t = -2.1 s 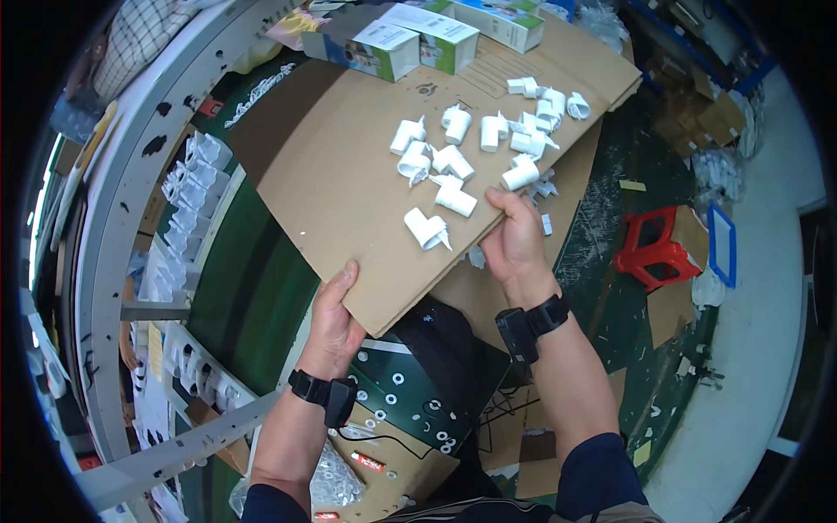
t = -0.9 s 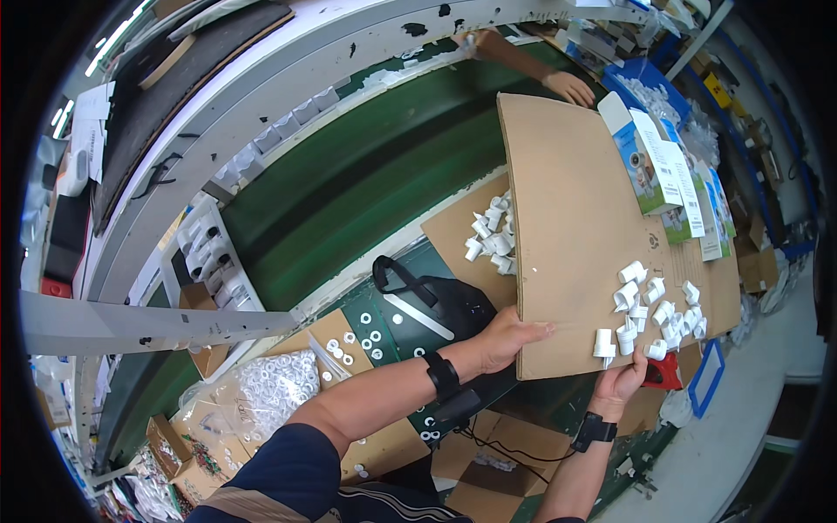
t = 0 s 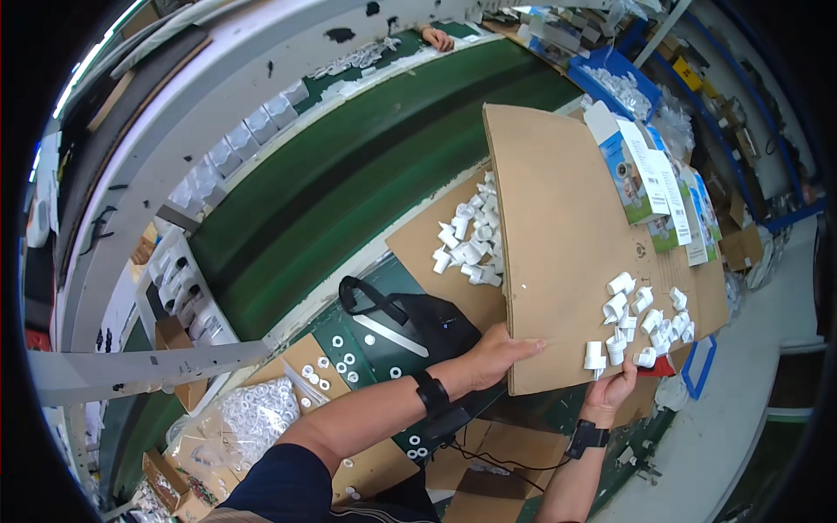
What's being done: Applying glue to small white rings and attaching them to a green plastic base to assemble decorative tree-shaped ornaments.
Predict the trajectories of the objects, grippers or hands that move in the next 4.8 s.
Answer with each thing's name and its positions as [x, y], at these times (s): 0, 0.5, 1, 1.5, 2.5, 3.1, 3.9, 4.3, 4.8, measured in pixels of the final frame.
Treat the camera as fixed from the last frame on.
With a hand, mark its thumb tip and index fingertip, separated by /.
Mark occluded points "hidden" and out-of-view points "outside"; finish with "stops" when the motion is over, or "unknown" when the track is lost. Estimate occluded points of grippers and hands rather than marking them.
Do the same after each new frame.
large cardboard sheet carrying white parts and boxes: [588, 251] [609, 255] [622, 269] [631, 274] [578, 251] [492, 176] [462, 137] [446, 113] [451, 123]
left hand: [542, 343]/[551, 329] [571, 337]/[577, 327] [559, 149]/[544, 131] [571, 147]/[579, 154] [517, 209]/[527, 215] [427, 185]/[441, 187] [384, 143]/[390, 135] [376, 132]/[379, 126] [386, 137]/[391, 131]
right hand: [628, 357]/[630, 335] [639, 361]/[640, 342] [649, 373]/[649, 353] [655, 382]/[653, 362] [629, 351]/[631, 328] [580, 251]/[581, 228] [551, 311]/[567, 273] [558, 328]/[571, 292] [552, 333]/[564, 301]

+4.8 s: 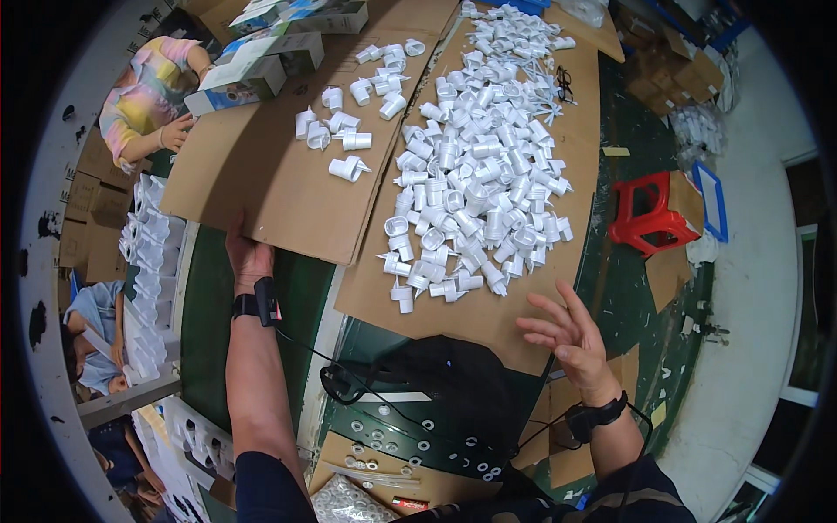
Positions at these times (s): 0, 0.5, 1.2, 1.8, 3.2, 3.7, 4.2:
large cardboard sheet carrying white parts and boxes: [301, 137] [307, 144] [306, 149] [315, 143] [319, 173] stops
left hand: [237, 210]/[243, 196] [245, 202]/[250, 191] [248, 202]/[254, 193] [258, 206]/[266, 202] [254, 307]/[262, 317] outside outside
right hand: [560, 352]/[558, 281] [563, 358]/[561, 289] [566, 367]/[565, 296] [581, 377]/[578, 302] [612, 418]/[606, 351] [608, 511]/[601, 458] outside

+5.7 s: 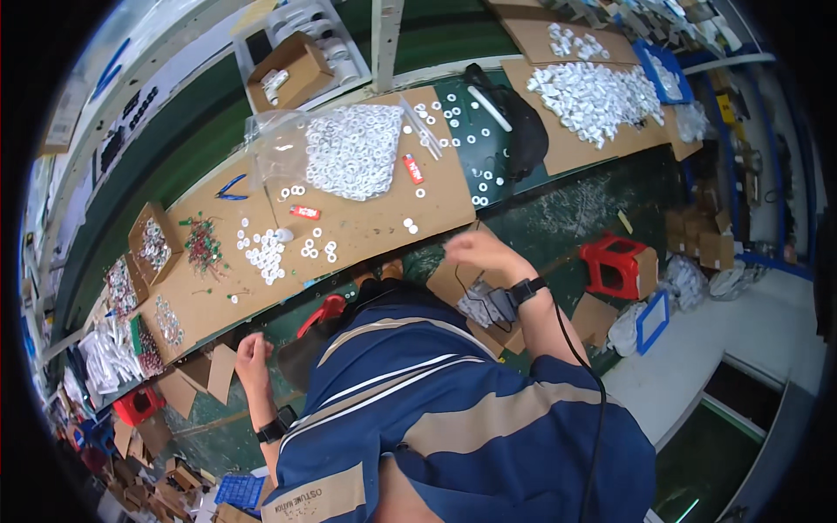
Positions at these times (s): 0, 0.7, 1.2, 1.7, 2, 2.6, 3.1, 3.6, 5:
black bag with strap: [519, 128] [519, 128] [519, 128] [519, 128] [519, 128] [519, 128] [519, 128] [519, 128] [488, 149]
left hand: [258, 336]/[262, 334] [254, 373]/[257, 371] [198, 366]/[202, 367] [197, 303]/[199, 305] [197, 300]/[198, 300] [188, 330]/[189, 324] [194, 318]/[196, 315] [199, 307]/[200, 305] [201, 312]/[201, 310]
right hand: [456, 258]/[450, 252] [411, 276]/[405, 270] [295, 301]/[288, 294] [276, 274]/[278, 273] [286, 277]/[290, 277] [272, 293]/[275, 297] [347, 315]/[351, 317] [508, 193]/[523, 194] [458, 188]/[469, 191]

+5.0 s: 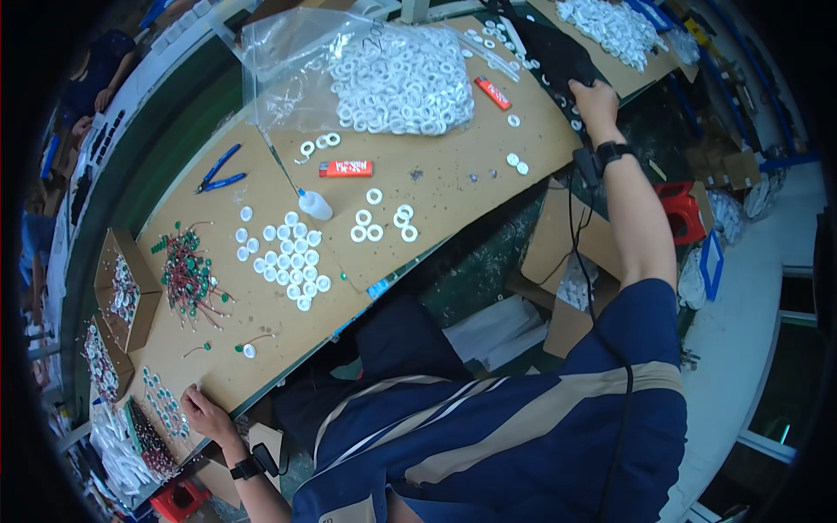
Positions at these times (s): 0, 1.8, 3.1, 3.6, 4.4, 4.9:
black bag with strap: [562, 59] [543, 89] stops
green disc with red wire: [239, 348] [239, 348] [246, 364] [238, 352] [228, 388] [231, 385]
small white round cap: [250, 352] [250, 352] [250, 352] [250, 352] [260, 366] [259, 369]
left hand: [190, 390]/[191, 386] [191, 409]/[191, 403] [203, 426]/[199, 422] [209, 412]/[204, 400] [201, 432]/[200, 419] [204, 431]/[199, 417]
right hand: [572, 80]/[582, 89] [505, 309]/[504, 306] [231, 401]/[227, 398] [225, 399]/[224, 394] [231, 413]/[223, 407] [232, 418]/[223, 415]

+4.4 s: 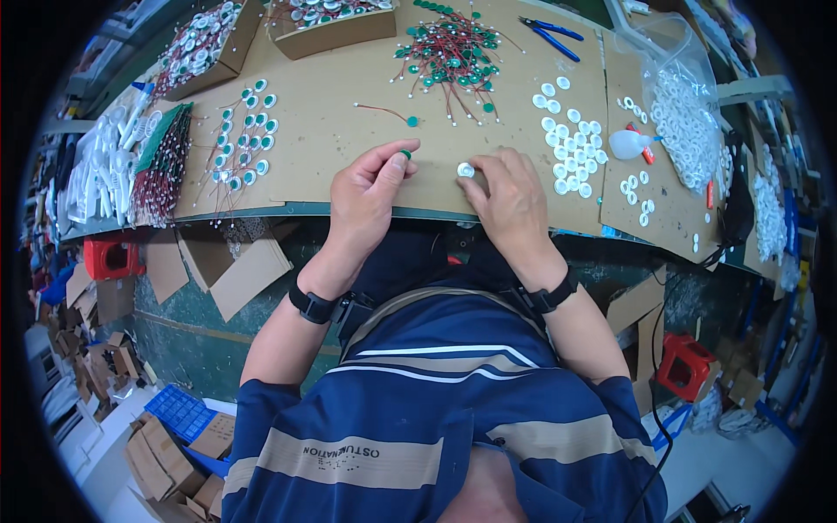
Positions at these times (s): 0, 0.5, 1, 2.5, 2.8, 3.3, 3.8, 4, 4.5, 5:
green disc with red wire: [405, 156] [407, 156] [432, 165] [454, 170] [456, 171] [456, 171] [453, 171] [454, 168] [464, 164] [466, 151]
small white round cap: [466, 170] [458, 171] [458, 172] [459, 172] [461, 174] [461, 174] [458, 172] [457, 171] [466, 165] [464, 153]
left hand: [403, 158]/[413, 145] [396, 161]/[401, 142] [416, 171]/[421, 150] [437, 178]/[436, 162] [435, 177]/[434, 164] [434, 175]/[435, 164] [433, 173]/[437, 161] [431, 173]/[433, 159] [455, 172]/[461, 164] [481, 159]/[487, 150]
right hand: [476, 177]/[481, 163] [460, 182]/[456, 169] [463, 184]/[459, 170] [458, 175]/[457, 164] [457, 176]/[454, 165] [457, 174]/[453, 163] [455, 174]/[452, 166] [455, 172]/[453, 165] [484, 168]/[482, 155] [644, 162]/[664, 154]

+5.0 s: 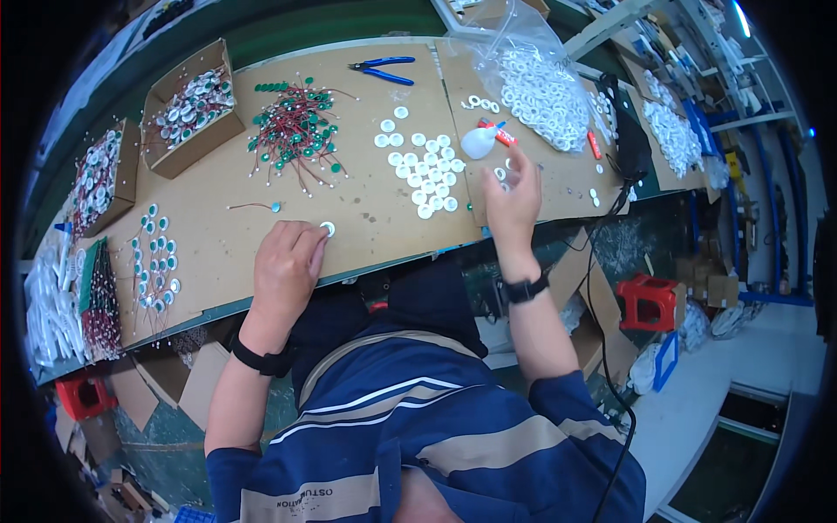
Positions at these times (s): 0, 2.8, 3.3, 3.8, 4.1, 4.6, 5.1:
white glue bottle with blue nozzle: [479, 141] [391, 214] [392, 214] [400, 207] [406, 218] [374, 239] [376, 319]
right hand: [487, 171]/[507, 152] [373, 214]/[373, 206] [375, 214]/[373, 208] [384, 210]/[382, 199] [403, 224]/[400, 206] [416, 254]/[411, 233] [510, 137]/[516, 134]

